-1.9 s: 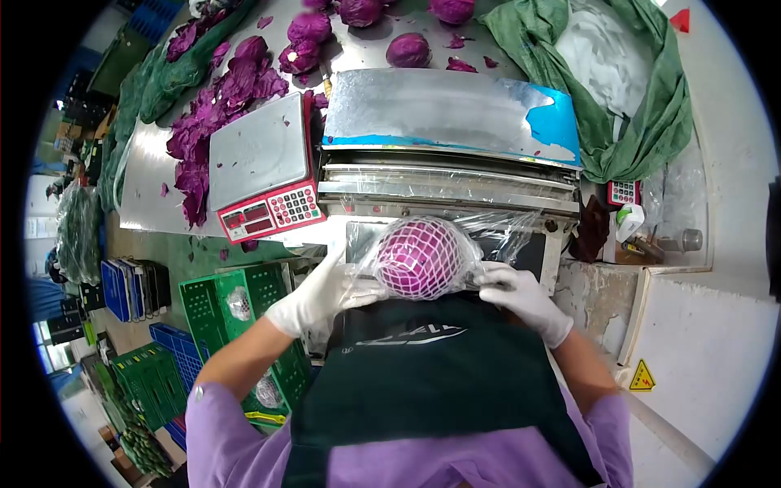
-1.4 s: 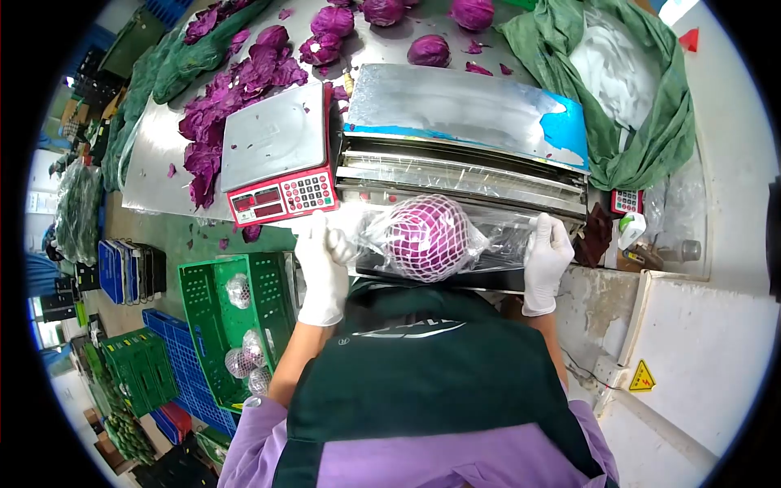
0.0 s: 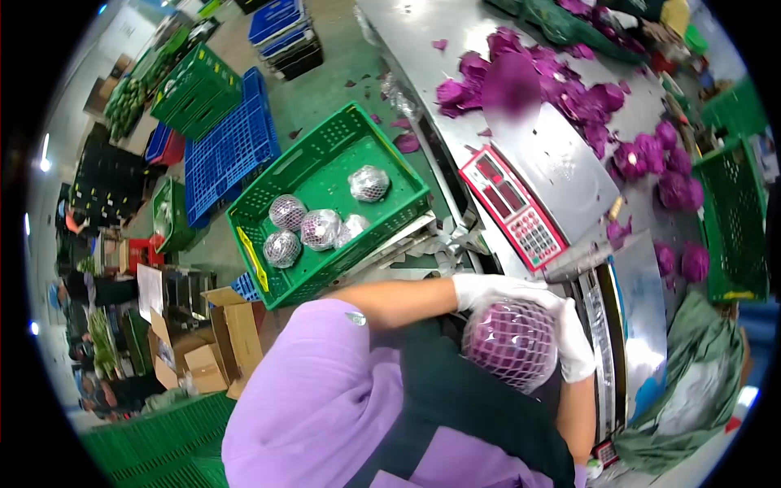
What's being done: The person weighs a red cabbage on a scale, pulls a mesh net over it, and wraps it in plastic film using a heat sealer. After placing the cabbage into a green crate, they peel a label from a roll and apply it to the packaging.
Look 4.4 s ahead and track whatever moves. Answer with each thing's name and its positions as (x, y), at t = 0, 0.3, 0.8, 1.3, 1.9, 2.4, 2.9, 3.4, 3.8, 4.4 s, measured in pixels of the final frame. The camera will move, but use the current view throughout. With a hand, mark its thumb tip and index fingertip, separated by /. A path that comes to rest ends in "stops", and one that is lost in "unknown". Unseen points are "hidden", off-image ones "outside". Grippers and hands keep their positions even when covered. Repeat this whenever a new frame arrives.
red cabbage in net and film: (510, 344) (445, 259) (315, 176) hidden hidden (336, 188) stops
red cabbage: (648, 152) (648, 152) (648, 152) (648, 152) (655, 129) (636, 134) (604, 172) (571, 160) (581, 162) (586, 161)
white foam mesh net: hidden hidden hidden hidden hidden hidden hidden hidden (688, 383) (682, 368)
left hand: (515, 298)/(537, 299) (445, 254)/(457, 228) (359, 147)/(359, 145) (662, 162)/(648, 123) (661, 116)/(650, 121) (627, 109)/(647, 138) (605, 198)/(610, 147) (571, 170)/(563, 135) (580, 171)/(578, 133) (651, 284)/(650, 278)
right hand: (551, 294)/(512, 286) (552, 254)/(545, 234) (639, 322)/(636, 307) (673, 373)/(673, 363) (668, 389)/(664, 383) (680, 364)/(678, 353) (673, 376)/(671, 365) (698, 392)/(697, 389) (701, 381)/(699, 376) (689, 407)/(692, 403)

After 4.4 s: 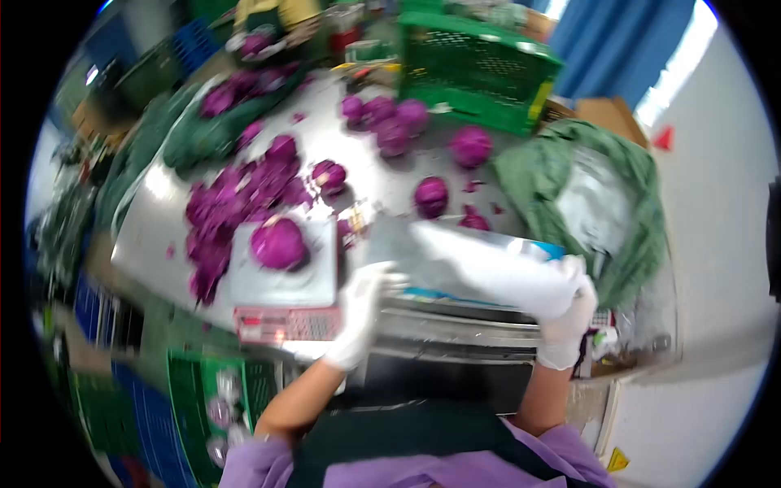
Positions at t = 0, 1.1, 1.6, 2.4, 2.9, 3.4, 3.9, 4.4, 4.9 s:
red cabbage: (278, 244) (278, 244) (276, 245) (291, 239) (288, 239) (286, 236) (291, 232) stops
white foam mesh net: (500, 271) (338, 393) (258, 322) (269, 338) (270, 337) (286, 328) (275, 328) stops
left hand: (380, 273)/(385, 261) (271, 304)/(289, 313) (244, 241)/(244, 233) (281, 243)/(266, 253) (282, 244)/(266, 253) (287, 239)/(267, 247) (291, 231)/(261, 219) (293, 229)/(269, 217) (283, 229)/(266, 221)
right hand: (562, 273)/(559, 269) (329, 329)/(330, 330) (263, 248)/(288, 212) (300, 219)/(308, 206) (300, 238)/(301, 219) (290, 244)/(282, 227) (308, 228)/(312, 226) (305, 227)/(305, 217) (335, 216)/(339, 209)

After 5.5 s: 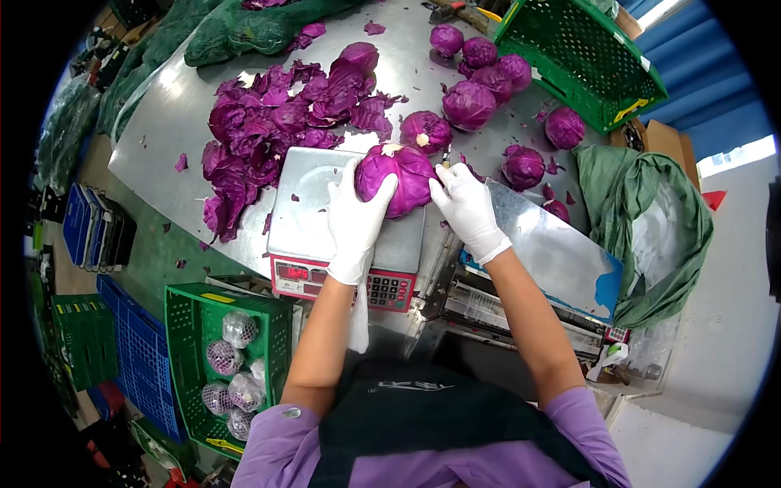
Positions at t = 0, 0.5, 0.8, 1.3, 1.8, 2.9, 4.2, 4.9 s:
red cabbage: (395, 181) (389, 184) (387, 192) (390, 224) (390, 224) (454, 324) (579, 281) (579, 281)
white foam mesh net: (360, 307) (351, 312) (339, 317) (420, 321) (476, 307) (467, 298) (577, 279) (577, 279)
torn red cabbage leaf: (430, 178) (454, 169) hidden hidden hidden hidden hidden hidden
left hand: (395, 176)/(357, 155) (379, 184)/(349, 163) (369, 204)/(332, 176) (382, 270)/(394, 255) (433, 378)/(432, 378) (404, 243)/(441, 242) (528, 282)/(533, 257) (488, 323)/(492, 312)
right hand: (434, 179)/(439, 164) (467, 155)/(459, 153) (403, 106)/(412, 71) (436, 241)/(424, 247) (512, 222)/(508, 244) (561, 283)/(530, 272) (615, 302)/(620, 288) (593, 355)/(593, 348)

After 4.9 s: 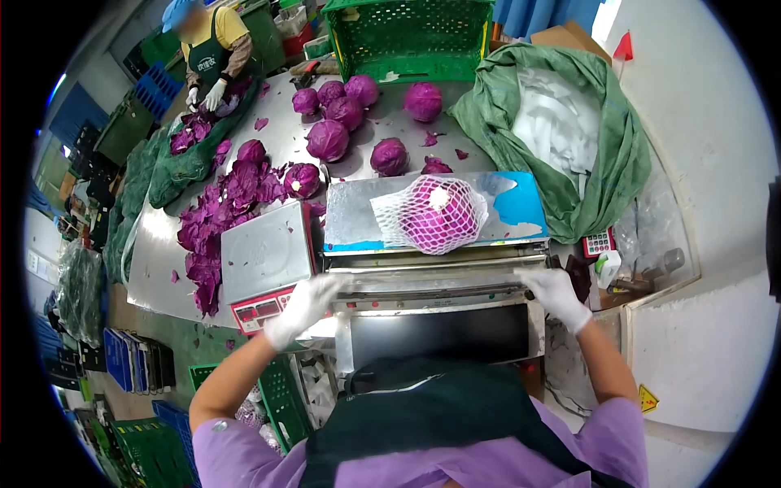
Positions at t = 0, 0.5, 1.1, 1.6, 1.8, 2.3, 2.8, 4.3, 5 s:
red cabbage: (439, 213) (439, 213) (434, 313) (421, 341) (416, 334) (405, 341) (369, 356) (357, 358) (219, 400)
white foam mesh net: (430, 213) (430, 213) (429, 313) (421, 344) (416, 338) (405, 344) (369, 358) (357, 360) (219, 400)
clear plastic film sheet: (433, 283) (441, 174) (429, 299) (433, 336) (426, 333) (414, 337) (379, 353) (363, 354) (220, 400)
left hand: (339, 286)/(347, 277) (341, 138)/(349, 131) (404, 279)/(417, 305) (361, 363)/(370, 362) (341, 339)/(347, 343) (319, 330)/(326, 339) (304, 338)/(313, 346) (283, 353)/(318, 345) (216, 410)/(230, 399)
right hand: (522, 278)/(519, 270) (534, 146)/(530, 128) (466, 283)/(450, 306) (498, 350)/(491, 347) (511, 321)/(505, 318) (483, 312)/(478, 316) (422, 314)/(430, 315) (289, 325)/(286, 356) (301, 314)/(299, 314)

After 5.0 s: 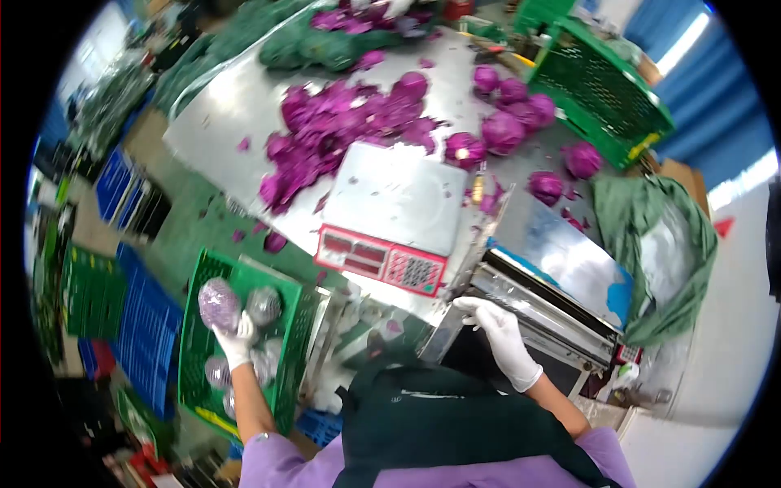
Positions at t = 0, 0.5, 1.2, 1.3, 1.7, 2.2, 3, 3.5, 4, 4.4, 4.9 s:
red cabbage: (220, 305) (243, 286) stops
red cabbage: (502, 132) (502, 132) (488, 108) (480, 116) (499, 164) (421, 179) (393, 192) (434, 191) (425, 188) stops
white foam mesh net: (220, 305) (243, 286) stops
white foam mesh net: hidden hidden hidden hidden hidden hidden (665, 257) (689, 244) (569, 358) (584, 309) (545, 280)
clear plastic film sheet: (220, 305) (243, 286) stops
left hand: (214, 317)/(235, 311) (493, 130)/(466, 115) (488, 88)/(497, 100) (474, 100)/(501, 106) (538, 185)/(537, 162) (439, 175)/(453, 165) (422, 176)/(395, 152) (482, 177)/(474, 147) (589, 241)/(587, 231) (518, 253)/(536, 251) (523, 294)/(534, 286)
right hand: (479, 306)/(461, 300) (580, 281)/(571, 275) (614, 271)/(606, 267) (597, 239)/(600, 223) (561, 173)/(562, 150) (533, 131)/(534, 124) (669, 256)/(671, 253) (708, 265)/(707, 263) (578, 265)/(579, 251) (565, 269)/(563, 265) (567, 225)/(552, 233)

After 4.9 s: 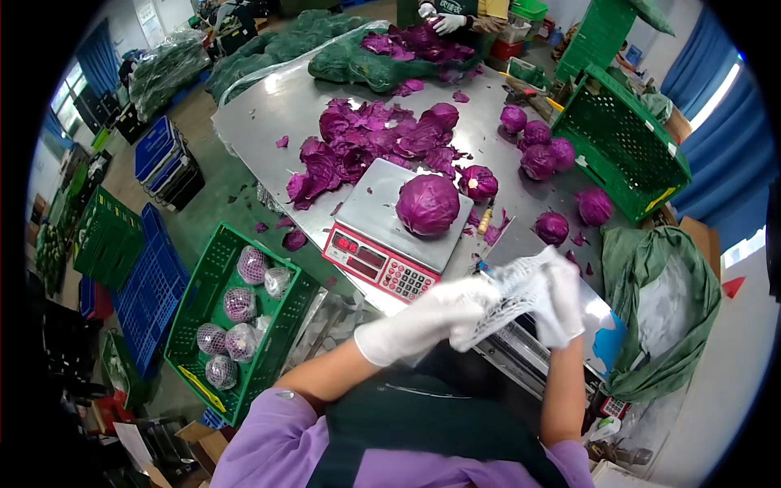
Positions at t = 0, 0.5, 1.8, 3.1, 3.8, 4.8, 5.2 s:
red cabbage: (428, 205) (424, 197) (494, 302) (581, 306) (581, 306) (578, 314) (474, 402)
white foam mesh net: (515, 296) (433, 210) (491, 295) (576, 304) (576, 304) (574, 315) (469, 400)
clear plastic film sheet: hidden hidden hidden hidden (542, 354) (573, 324) (490, 390)
left hand: (478, 293)/(494, 291) (399, 187)/(417, 192) (489, 292)/(503, 275) (553, 301)/(551, 274) (493, 306)/(489, 306) (578, 315)/(576, 275) (487, 361)/(465, 388)
right hand: (546, 250)/(530, 256) (450, 168)/(439, 167) (558, 240)/(547, 255) (596, 347)/(617, 317) (583, 395)/(583, 388) (588, 337)/(603, 303) (530, 395)/(485, 410)

